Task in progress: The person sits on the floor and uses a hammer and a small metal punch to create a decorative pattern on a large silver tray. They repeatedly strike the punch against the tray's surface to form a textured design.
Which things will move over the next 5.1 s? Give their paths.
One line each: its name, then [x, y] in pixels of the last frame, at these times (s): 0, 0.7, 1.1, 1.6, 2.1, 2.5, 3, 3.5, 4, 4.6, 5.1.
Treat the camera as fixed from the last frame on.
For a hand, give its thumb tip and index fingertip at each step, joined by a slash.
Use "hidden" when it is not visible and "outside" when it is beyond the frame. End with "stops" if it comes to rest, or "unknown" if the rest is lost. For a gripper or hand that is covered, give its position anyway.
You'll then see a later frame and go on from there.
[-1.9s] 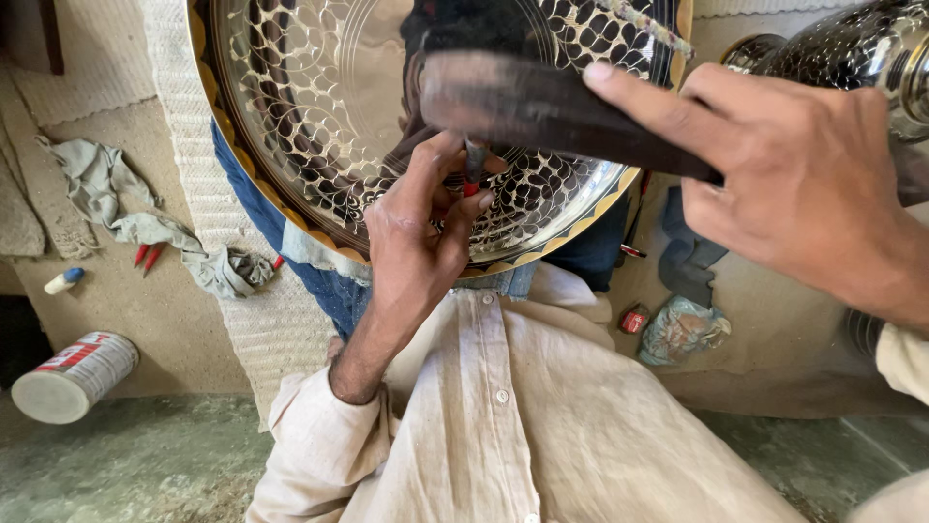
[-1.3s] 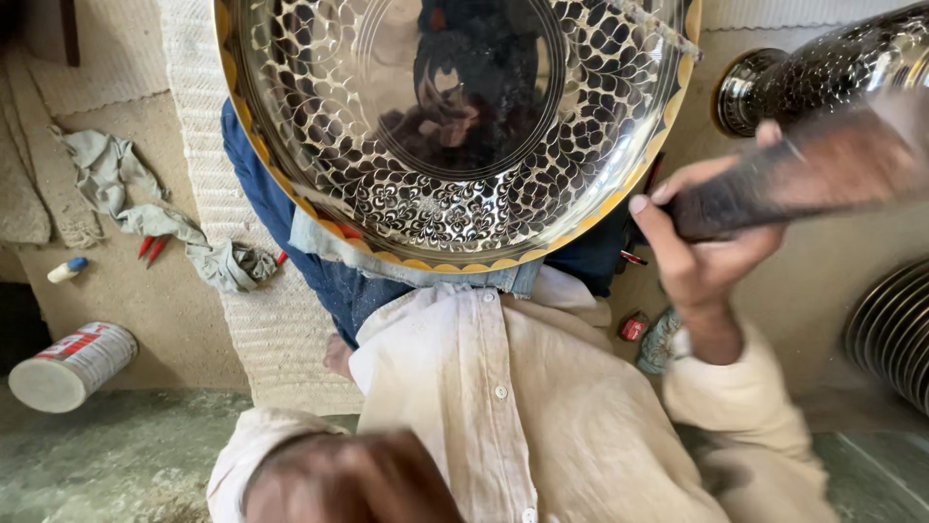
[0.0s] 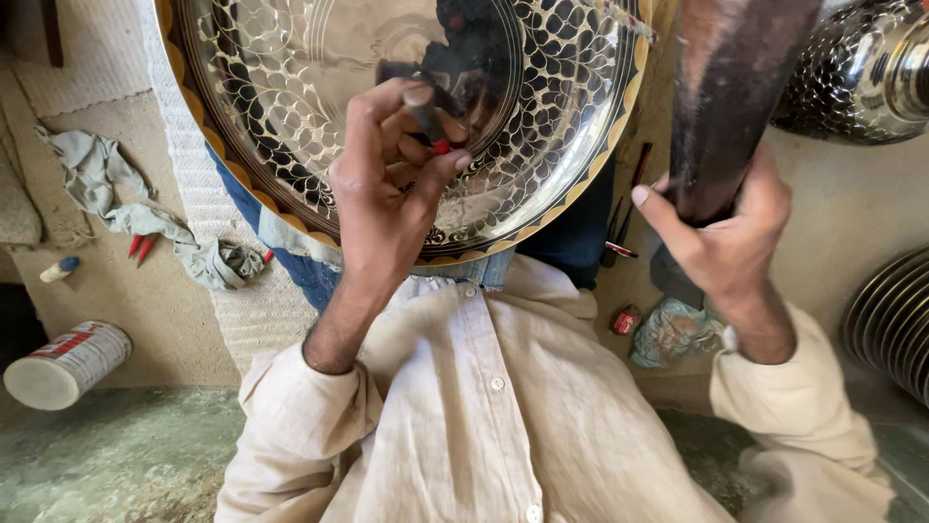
dark wooden mallet stick: [721, 116] [594, 81] [684, 29] [585, 28] [609, 54] [607, 54] [596, 32] [604, 76] [584, 32] [747, 40] [605, 84]
left hand: [457, 151]/[413, 94] [451, 147]/[425, 102] [452, 143]/[434, 99] [450, 142]/[435, 91] [455, 145]/[437, 96] [456, 142]/[438, 93] [456, 145]/[444, 97] [447, 143]/[435, 99] [452, 145]/[427, 105] [457, 157]/[440, 102] [457, 153]/[437, 106]
right hand: [647, 192]/[693, 145] [616, 121]/[616, 20] [643, 89]/outside [644, 59]/outside [647, 63]/outside [655, 69]/outside [668, 60]/[563, 14] [666, 88]/[586, 45] [668, 67]/outside [678, 88]/[642, 17] [662, 101]/[587, 41]

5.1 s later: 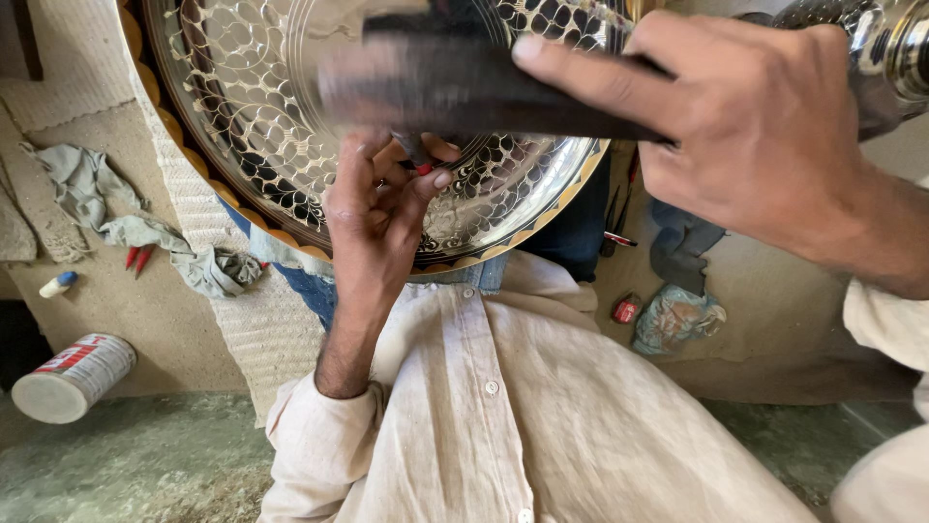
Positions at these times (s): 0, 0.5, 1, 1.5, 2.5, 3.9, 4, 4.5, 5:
dark wooden mallet stick: [588, 94] [595, 60] [607, 103] [603, 40] [703, 220] [745, 343] [695, 280] [751, 297] [695, 278]
metal punch with red band: [417, 154] [418, 146] [420, 167] [427, 154] hidden [579, 234] [578, 232] [580, 235] [579, 240]
left hand: [440, 169]/[413, 125] [436, 170]/[416, 117] [429, 175]/[413, 123] [438, 176]/[423, 120] [417, 446]/[423, 447] [537, 238]/[622, 228] [538, 239]/[624, 231] [539, 238]/[623, 231] [545, 240]/[625, 243]
right hand: [650, 107]/[565, 52] [664, 94]/[528, 44] [665, 89]/[539, 61] [648, 125]/outside [592, 224]/[691, 184] [668, 315]/[785, 357] [665, 308]/[740, 313] [665, 305]/[775, 294] [679, 307]/[745, 290]

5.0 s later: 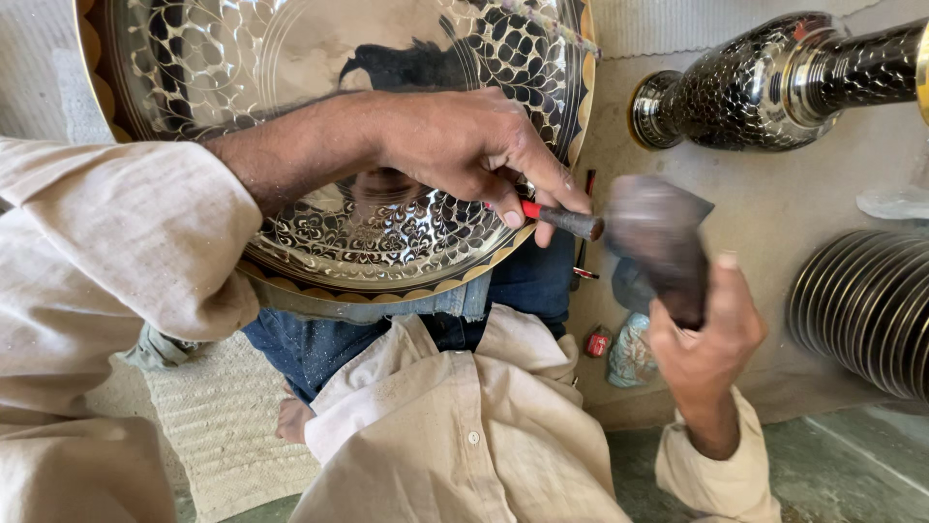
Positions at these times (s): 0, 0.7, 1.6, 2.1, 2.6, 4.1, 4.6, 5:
dark wooden mallet stick: [668, 259] [734, 275] [686, 251] [701, 203] [788, 272] [642, 207] [744, 181] [642, 197]
metal punch with red band: [557, 218] [560, 216] [569, 157] [520, 186] [527, 188] [521, 198] [529, 197] [526, 186]
left hand: [523, 225]/[602, 212] [520, 224]/[599, 215] [547, 188]/[602, 154] [501, 210]/[545, 147] [505, 213]/[557, 161] [507, 218]/[565, 170] [507, 221]/[565, 169] [511, 210]/[562, 153]
right hand: [657, 296]/[718, 253] [669, 295]/[761, 257] [635, 283]/[719, 240] [602, 259]/[656, 225] [683, 269]/[840, 260] [664, 243]/[705, 206] [669, 247]/[708, 183] [662, 252]/[693, 180]

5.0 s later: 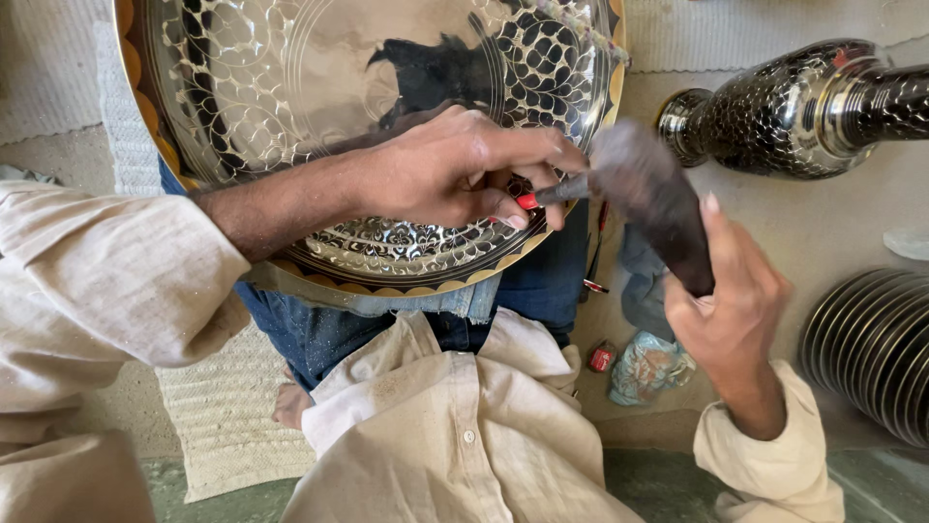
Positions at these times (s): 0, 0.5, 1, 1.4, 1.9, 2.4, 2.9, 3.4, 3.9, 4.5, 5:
dark wooden mallet stick: [665, 215] [811, 242] [780, 171] [778, 168] [672, 189] [784, 178] [669, 193] [687, 278] [779, 403] [690, 272] [647, 257]
metal punch with red band: [552, 195] [555, 196] [557, 180] [559, 180] [556, 184] [564, 186] [559, 192] [544, 225] [542, 248] [549, 235] [545, 237]
left hand: [534, 218]/[592, 165] [532, 220]/[593, 168] [537, 213]/[592, 150] [534, 212]/[584, 152] [538, 212]/[587, 150] [537, 212]/[591, 154] [536, 219]/[594, 163] [511, 248]/[582, 210] [504, 257]/[579, 241] [511, 255]/[585, 216] [516, 255]/[585, 220]
right hand: [679, 271]/[719, 203] [704, 264]/[856, 240] [674, 247]/[735, 181] [682, 247]/[759, 155] [686, 243]/[749, 160] [686, 246]/[761, 177] [686, 243]/[740, 178] [588, 269]/[685, 236] [667, 324]/[732, 323] [636, 298]/[744, 273] [647, 300]/[730, 248]

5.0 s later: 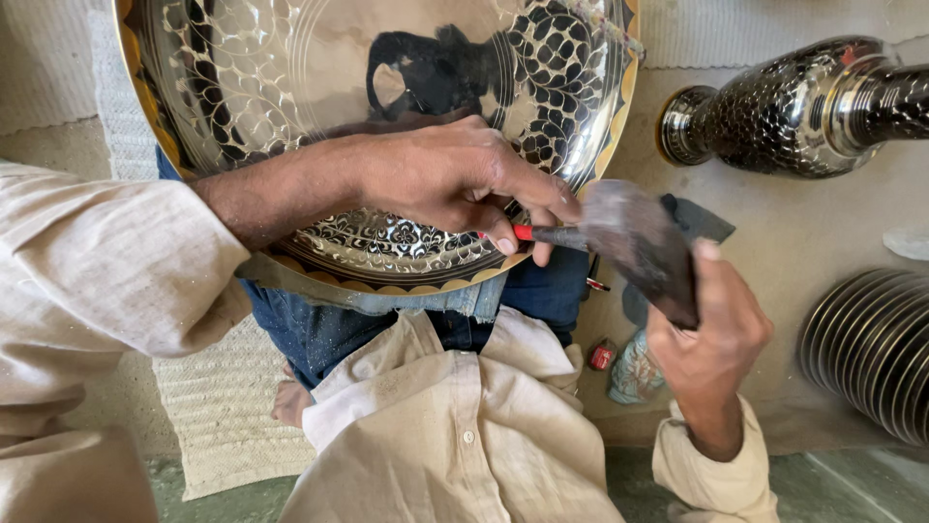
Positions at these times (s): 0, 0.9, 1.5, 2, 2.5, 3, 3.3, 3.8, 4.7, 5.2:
dark wooden mallet stick: [650, 256] [715, 270] [711, 265] [776, 268] [652, 207] [742, 142] [648, 175] [749, 138] [640, 184] [735, 170]
metal punch with red band: [549, 235] [550, 238] [544, 186] [532, 205] [534, 188] [538, 182] [537, 185] [537, 183] [533, 195] [541, 198]
left hand: [518, 253]/[589, 218] [513, 256]/[583, 229] [524, 221]/[572, 177] [510, 228]/[560, 180] [515, 220]/[564, 169] [516, 218]/[555, 156] [514, 217]/[555, 153] [517, 218]/[556, 149] [516, 224]/[559, 159] [518, 223]/[567, 166]
right hand: [650, 300]/[736, 249] [655, 301]/[699, 255] [618, 286]/[698, 258] [677, 267]/[832, 250] [642, 268]/[698, 191] [651, 235]/[753, 140] [674, 225]/[707, 149] [655, 227]/[740, 131] [669, 230]/[689, 164] [655, 237]/[712, 168]

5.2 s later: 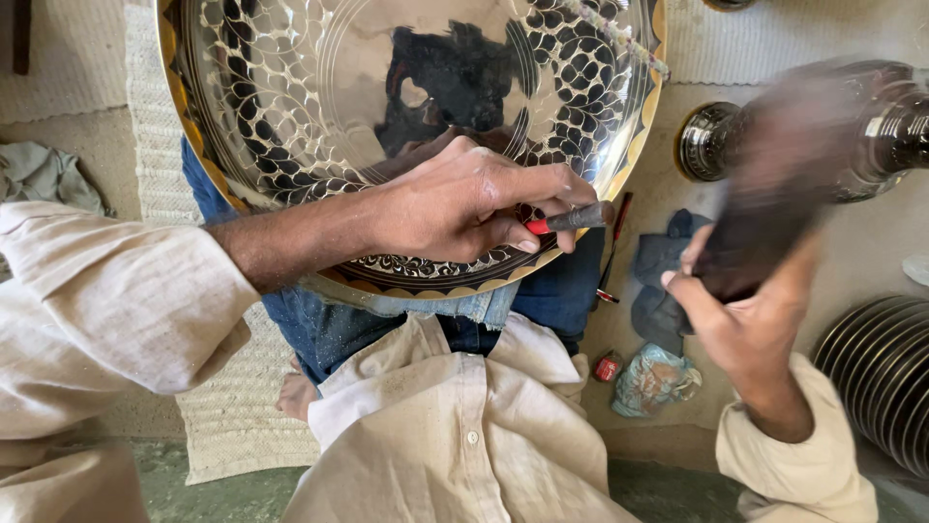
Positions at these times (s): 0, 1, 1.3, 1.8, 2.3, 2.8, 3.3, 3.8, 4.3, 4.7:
dark wooden mallet stick: [762, 203] hidden hidden hidden [574, 326] [683, 218] [668, 170] [658, 277] [624, 128] [601, 213]
metal punch with red band: [563, 221] hidden hidden [321, 308] [151, 236] [197, 222] [405, 176] [454, 145] [281, 148] [263, 83]
left hand: [538, 244]/[592, 192] [245, 297]/[214, 289] [285, 326]/[261, 318] [341, 315]/[317, 294] [183, 241]/[138, 224] [271, 220]/[202, 191] [415, 216]/[420, 150] [449, 180]/[477, 114] [302, 139]/[288, 126] [301, 125]/[247, 54]
right hand: [673, 262]/[739, 200] [582, 264]/[602, 231] [590, 257]/[601, 228] [594, 246]/[600, 220] [561, 266]/[588, 224] [593, 244]/[651, 196] [568, 223]/[628, 183] [574, 296]/[630, 263] [536, 189]/[589, 155] [508, 263]/[564, 229]

